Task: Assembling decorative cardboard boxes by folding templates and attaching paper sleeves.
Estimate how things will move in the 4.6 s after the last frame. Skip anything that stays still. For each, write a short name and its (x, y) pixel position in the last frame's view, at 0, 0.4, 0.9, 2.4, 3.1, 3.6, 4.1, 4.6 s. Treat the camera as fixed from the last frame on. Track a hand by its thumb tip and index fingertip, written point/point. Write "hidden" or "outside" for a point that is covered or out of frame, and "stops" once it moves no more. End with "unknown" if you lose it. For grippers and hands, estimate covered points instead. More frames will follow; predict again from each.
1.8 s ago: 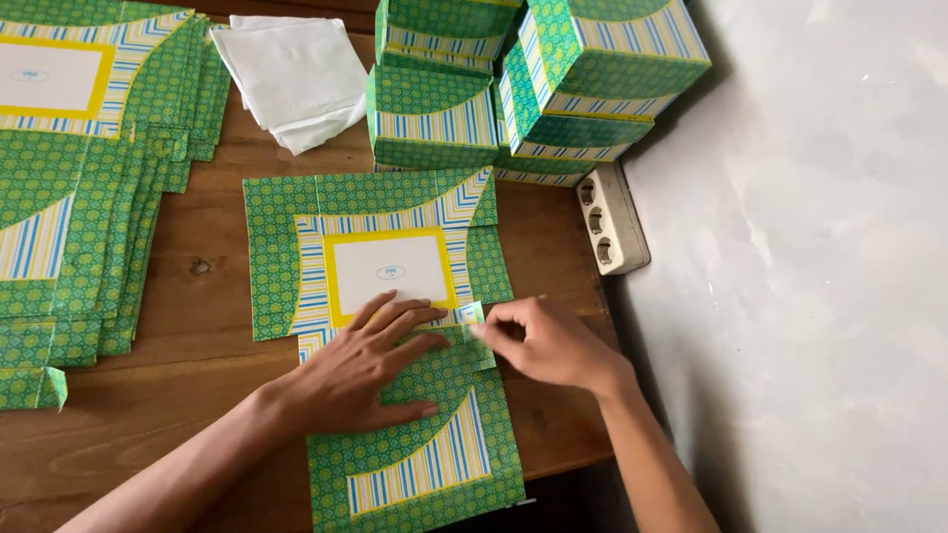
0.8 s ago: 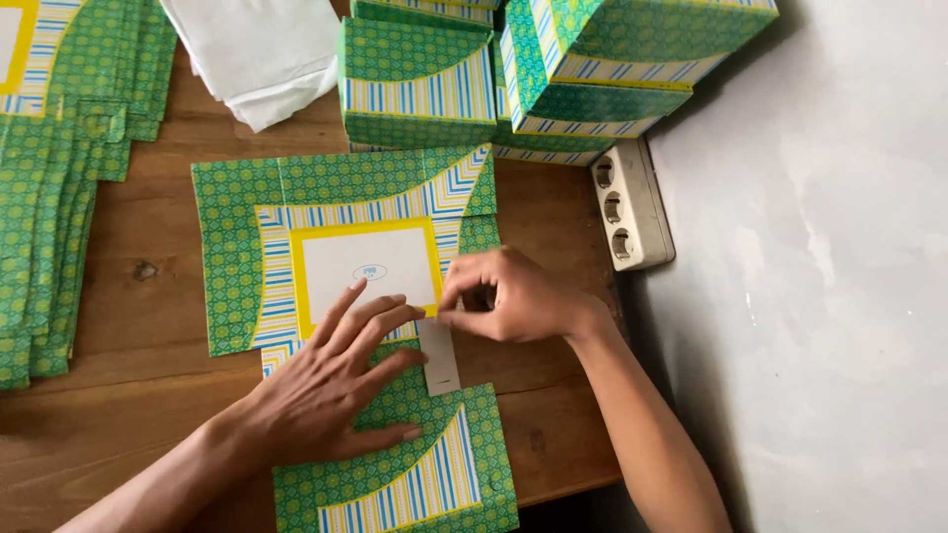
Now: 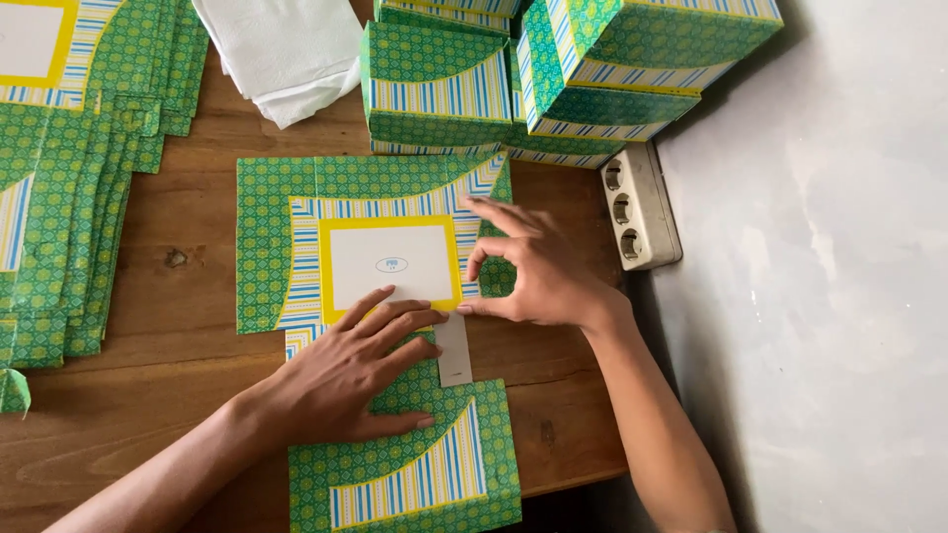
green patterned cardboard box template: (388, 338) (388, 339) (389, 339) (392, 339) (393, 338) (394, 341) (396, 347) (381, 356)
left hand: (438, 422)/(435, 355) (439, 423)/(436, 356) (440, 422)/(434, 356) (443, 422)/(434, 357) (441, 423)/(437, 353) (441, 426)/(437, 357) (449, 434)/(435, 358) (349, 436)/(266, 349)
right hand: (462, 312)/(481, 288) (459, 314)/(475, 276) (458, 356)/(468, 280) (454, 330)/(462, 281) (464, 383)/(459, 273) (458, 310)/(464, 284) (455, 381)/(456, 280) (457, 331)/(398, 292)

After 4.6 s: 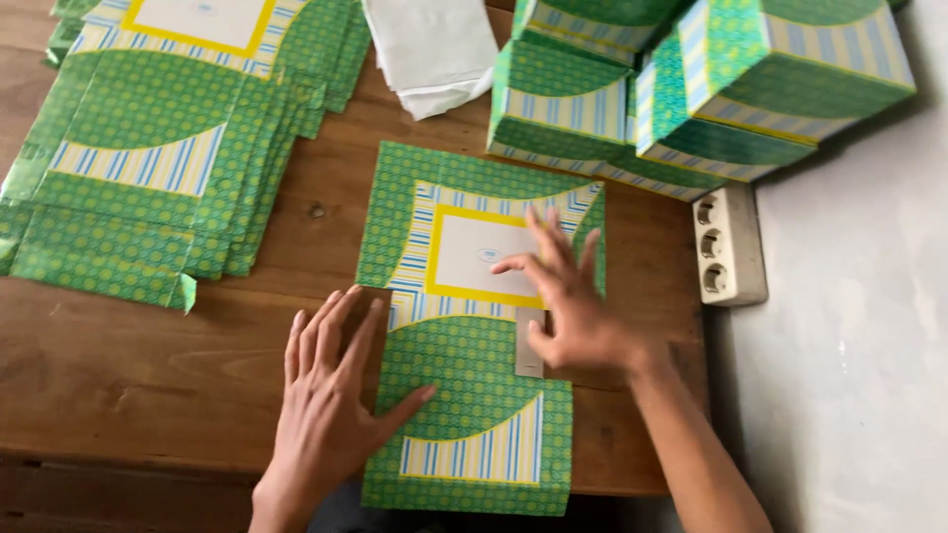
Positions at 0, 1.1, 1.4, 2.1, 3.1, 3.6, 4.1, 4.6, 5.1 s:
left hand: (433, 391)/(383, 299) (442, 397)/(372, 338) (444, 393)/(381, 346) (457, 390)/(421, 351) (421, 290)/(412, 259) (424, 309)/(411, 267) (420, 383)/(426, 266) (431, 294)/(419, 260) (428, 354)/(425, 265)
right hand: (538, 323)/(493, 276) (495, 324)/(440, 273) (498, 322)/(438, 276) (496, 317)/(439, 276) (444, 328)/(444, 260) stops

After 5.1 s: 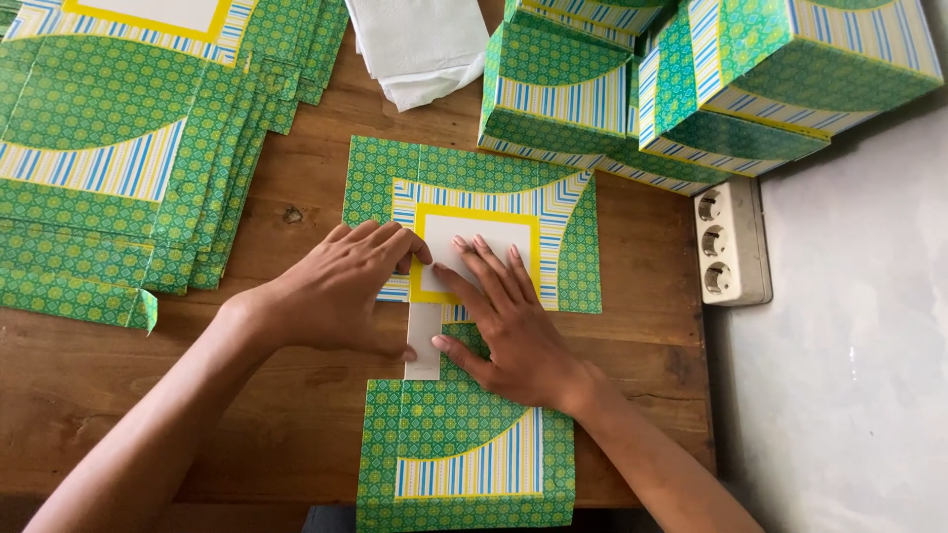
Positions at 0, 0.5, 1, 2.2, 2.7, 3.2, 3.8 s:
green patterned cardboard box template: (471, 327) (470, 327) (472, 327) (474, 332) (509, 314) (438, 323) (444, 351)
left hand: (417, 368)/(412, 271) (419, 360)/(415, 262) (412, 304)/(412, 256) (390, 341)/(422, 297) (370, 281)/(389, 257) (353, 298)/(342, 281) (376, 335)/(360, 304)
right hand: (434, 339)/(430, 266) (433, 338)/(427, 264) (434, 340)/(427, 265) (560, 333)/(545, 328) (625, 306)/(642, 288) (538, 298)/(572, 327) (510, 304)/(536, 328)

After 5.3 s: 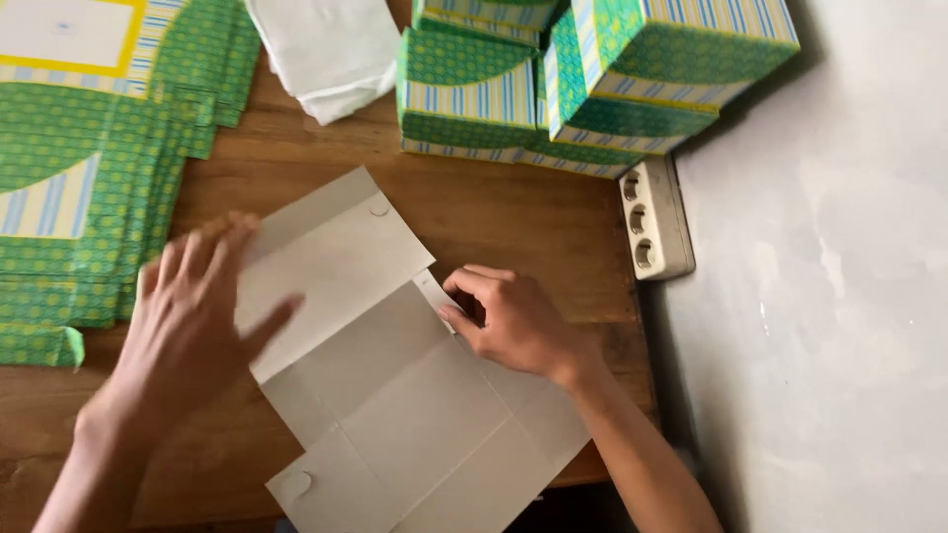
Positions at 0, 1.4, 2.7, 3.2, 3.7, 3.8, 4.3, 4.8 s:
green patterned cardboard box template: (403, 373) (385, 275) stops
left hand: (298, 301)/(254, 220) (373, 188)/(356, 122) (402, 330)/(432, 293) (418, 353)/(419, 309) stops
right hand: (444, 311)/(455, 308) (472, 288)/(493, 212) (456, 268)/(449, 266) (448, 283)/(443, 268) (434, 296)/(431, 263) (434, 305)/(430, 262) (427, 372)/(429, 257) (429, 323)/(429, 262)

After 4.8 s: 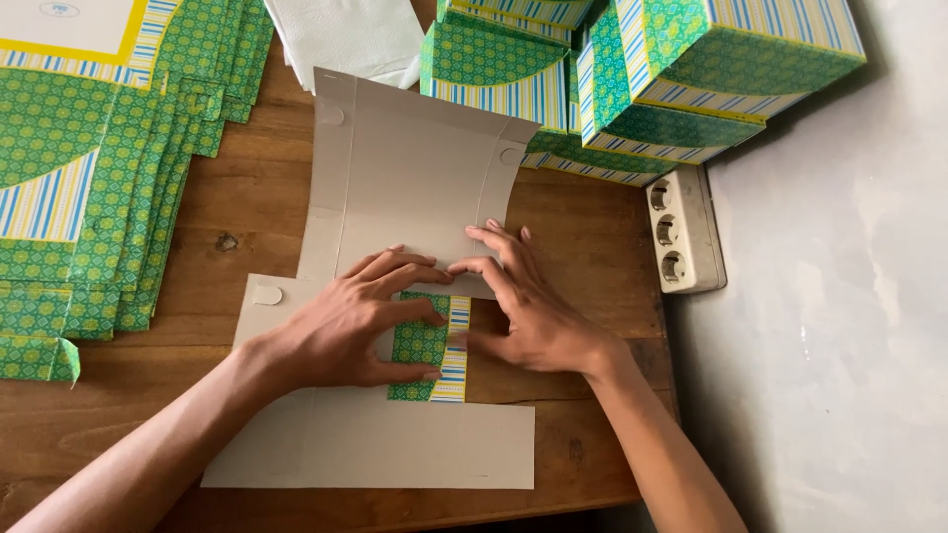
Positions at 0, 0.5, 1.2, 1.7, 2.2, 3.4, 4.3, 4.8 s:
left hand: (438, 374)/(440, 328) (438, 374)/(441, 327) (441, 374)/(443, 329) (438, 374)/(443, 327) (439, 375)/(441, 327) (282, 354)/(271, 271) (359, 323)/(369, 281) (347, 314)/(348, 273)
right hand: (451, 342)/(450, 276) (461, 310)/(451, 276) (451, 413)/(447, 265) (462, 317)/(448, 268) (457, 327)/(447, 268) (470, 322)/(392, 302) (476, 332)/(409, 278) (474, 328)/(388, 334)

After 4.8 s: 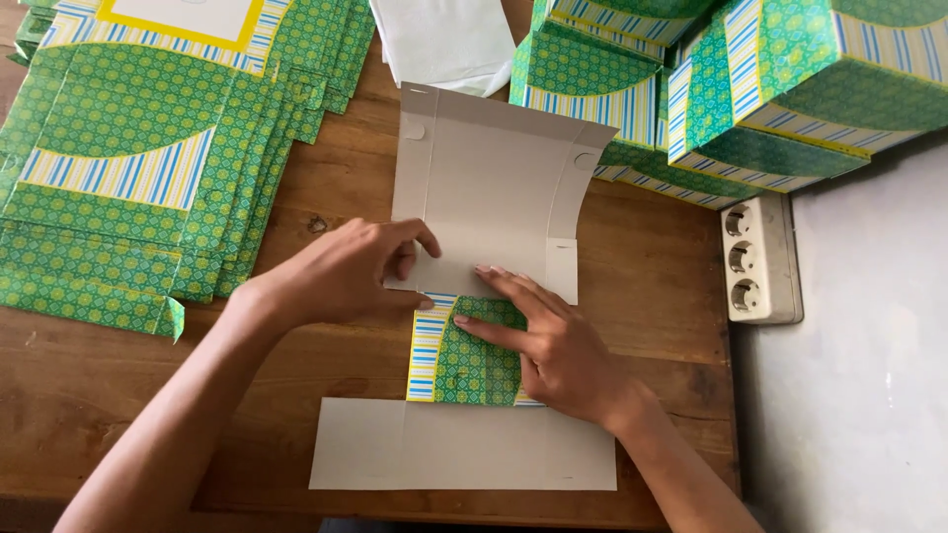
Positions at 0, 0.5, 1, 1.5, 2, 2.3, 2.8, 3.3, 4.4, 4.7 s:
left hand: (419, 304)/(422, 264) (420, 341)/(415, 260) (427, 400)/(457, 246) (412, 319)/(433, 254) (417, 305)/(428, 262) (415, 352)/(438, 233) (414, 407)/(464, 232) (420, 351)/(450, 234) (417, 394)/(457, 236) (416, 404)/(461, 247)

